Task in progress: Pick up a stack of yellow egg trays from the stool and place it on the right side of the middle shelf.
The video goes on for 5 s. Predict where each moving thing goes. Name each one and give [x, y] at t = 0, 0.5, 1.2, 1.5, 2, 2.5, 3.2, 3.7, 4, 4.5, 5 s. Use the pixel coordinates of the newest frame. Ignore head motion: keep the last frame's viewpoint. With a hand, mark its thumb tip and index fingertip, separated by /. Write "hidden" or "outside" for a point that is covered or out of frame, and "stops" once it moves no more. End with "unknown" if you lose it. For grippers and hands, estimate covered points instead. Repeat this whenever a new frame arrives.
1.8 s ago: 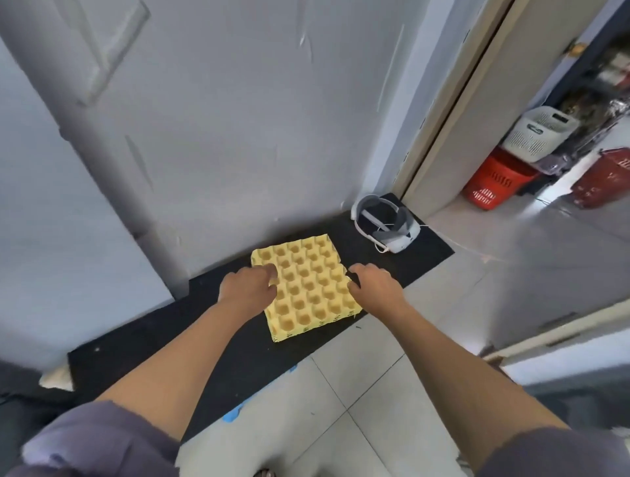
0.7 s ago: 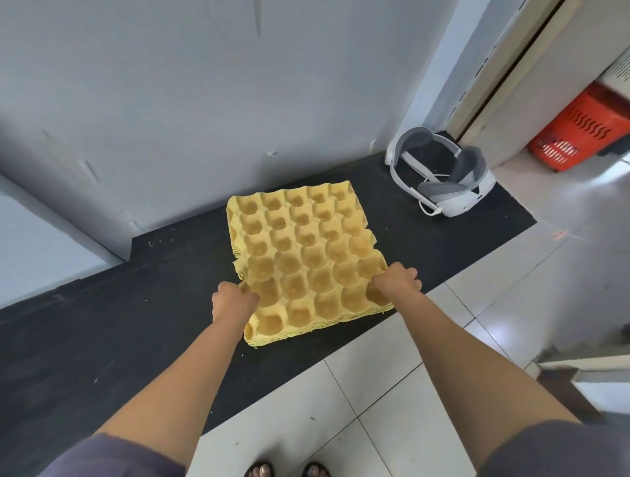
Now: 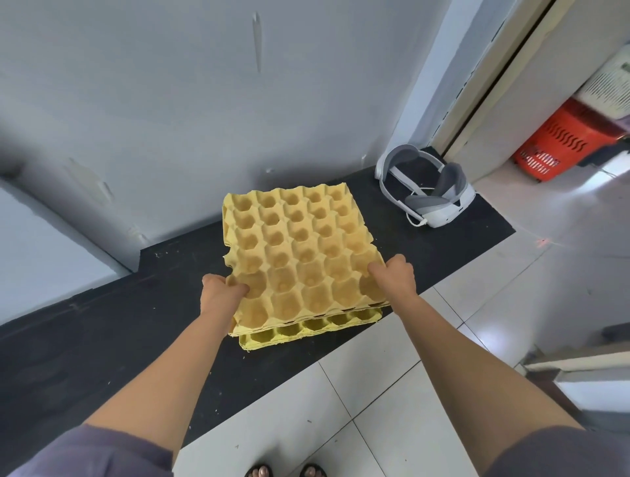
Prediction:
pale tan-yellow egg tray stack: [300, 254] [292, 129] hidden hidden hidden hidden hidden hidden hidden hidden hidden
left hand: [246, 288]/[227, 283] [189, 182]/[154, 174] unknown
right hand: [370, 266]/[389, 262] [427, 163]/[444, 162] unknown

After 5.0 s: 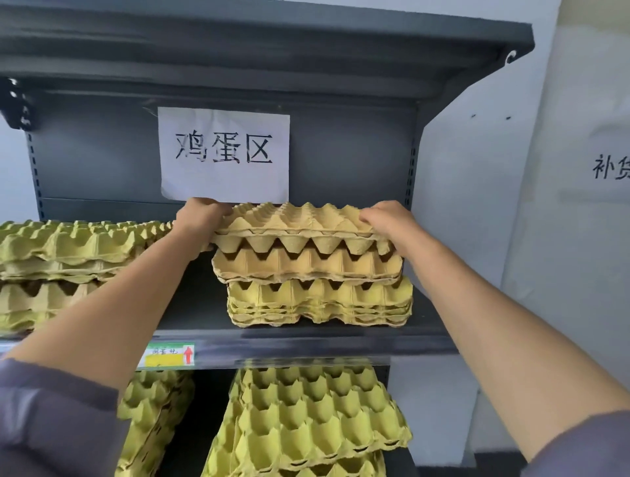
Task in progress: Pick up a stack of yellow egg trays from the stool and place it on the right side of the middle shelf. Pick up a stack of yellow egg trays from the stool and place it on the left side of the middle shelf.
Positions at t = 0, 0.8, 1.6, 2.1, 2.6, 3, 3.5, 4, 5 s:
left hand: [228, 204]/[226, 202] [319, 202]/[322, 201] outside/[625, 355] outside outside outside outside outside outside/[609, 334]
right hand: [363, 220]/[375, 221] [433, 209]/[432, 202] outside outside outside outside outside outside outside

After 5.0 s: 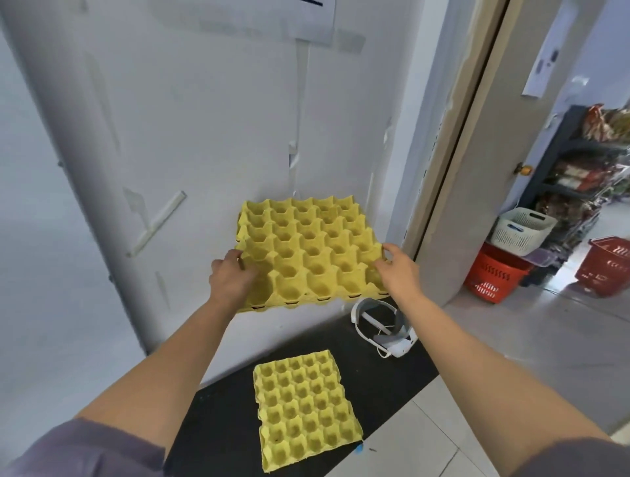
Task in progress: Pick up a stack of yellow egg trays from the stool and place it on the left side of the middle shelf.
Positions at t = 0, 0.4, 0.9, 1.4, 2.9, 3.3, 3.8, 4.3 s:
yellow egg tray stack: [308, 251] [286, 259] [172, 283] outside hidden hidden hidden hidden
left hand: [261, 265]/[242, 254] [215, 315]/[193, 276] outside unknown
right hand: [376, 258]/[379, 243] [387, 285]/[381, 261] [311, 364]/[310, 307] unknown

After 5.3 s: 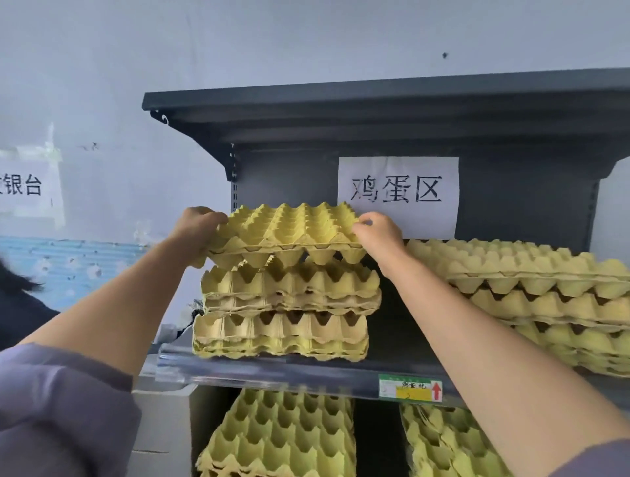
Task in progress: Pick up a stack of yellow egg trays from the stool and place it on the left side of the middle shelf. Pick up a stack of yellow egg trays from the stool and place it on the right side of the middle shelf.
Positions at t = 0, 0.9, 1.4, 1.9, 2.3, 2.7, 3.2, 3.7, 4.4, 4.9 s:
left hand: [224, 220]/[224, 226] [332, 227]/[336, 235] outside outside outside outside outside outside outside outside
right hand: [354, 227]/[359, 219] [449, 235]/[444, 225] outside outside outside outside outside outside outside outside

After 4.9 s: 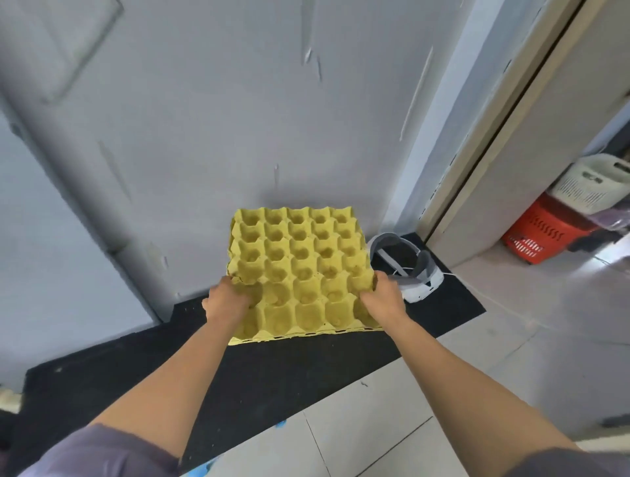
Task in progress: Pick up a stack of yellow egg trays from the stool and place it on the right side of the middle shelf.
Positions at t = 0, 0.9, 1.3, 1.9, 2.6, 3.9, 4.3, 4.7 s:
yellow egg tray stack: [300, 272] outside hidden hidden hidden hidden hidden hidden
right hand: [359, 291]/[369, 277] [560, 141]/outside unknown

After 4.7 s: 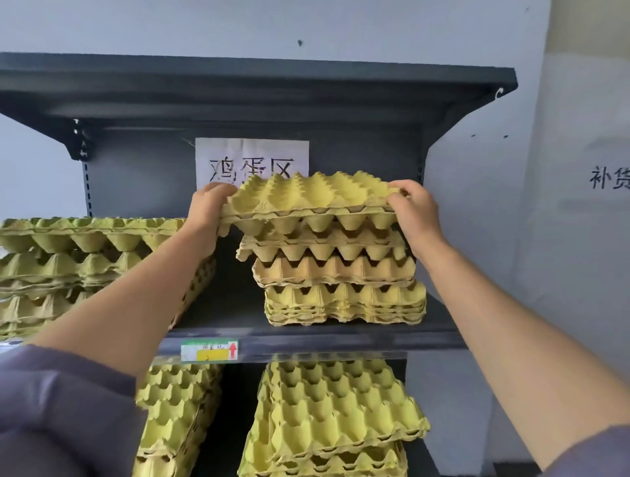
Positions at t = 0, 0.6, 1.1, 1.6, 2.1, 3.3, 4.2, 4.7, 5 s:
pale tan-yellow egg tray stack: [320, 241] [320, 241] [319, 248] [322, 239] [331, 242] [335, 250] [338, 252] [332, 240] [338, 249]
yellow egg tray stack: [310, 200] [317, 224] [317, 226] [320, 218] [332, 219] [337, 228] [341, 227] [333, 212] [342, 220]
left hand: [235, 193]/[239, 192] [262, 214]/[269, 218] [250, 211]/[259, 224] [254, 211]/[261, 222] [265, 213]/[276, 227] [274, 218]/[287, 231] [284, 229]/[290, 238] [257, 225]/[271, 217] [255, 224]/[273, 216]
right hand: [390, 194]/[386, 183] [375, 207]/[375, 216] [384, 201]/[385, 214] [384, 216]/[387, 222] [397, 221]/[401, 229] [403, 228]/[405, 237] [405, 228]/[404, 229] [431, 200]/[410, 216] [415, 208]/[397, 231]

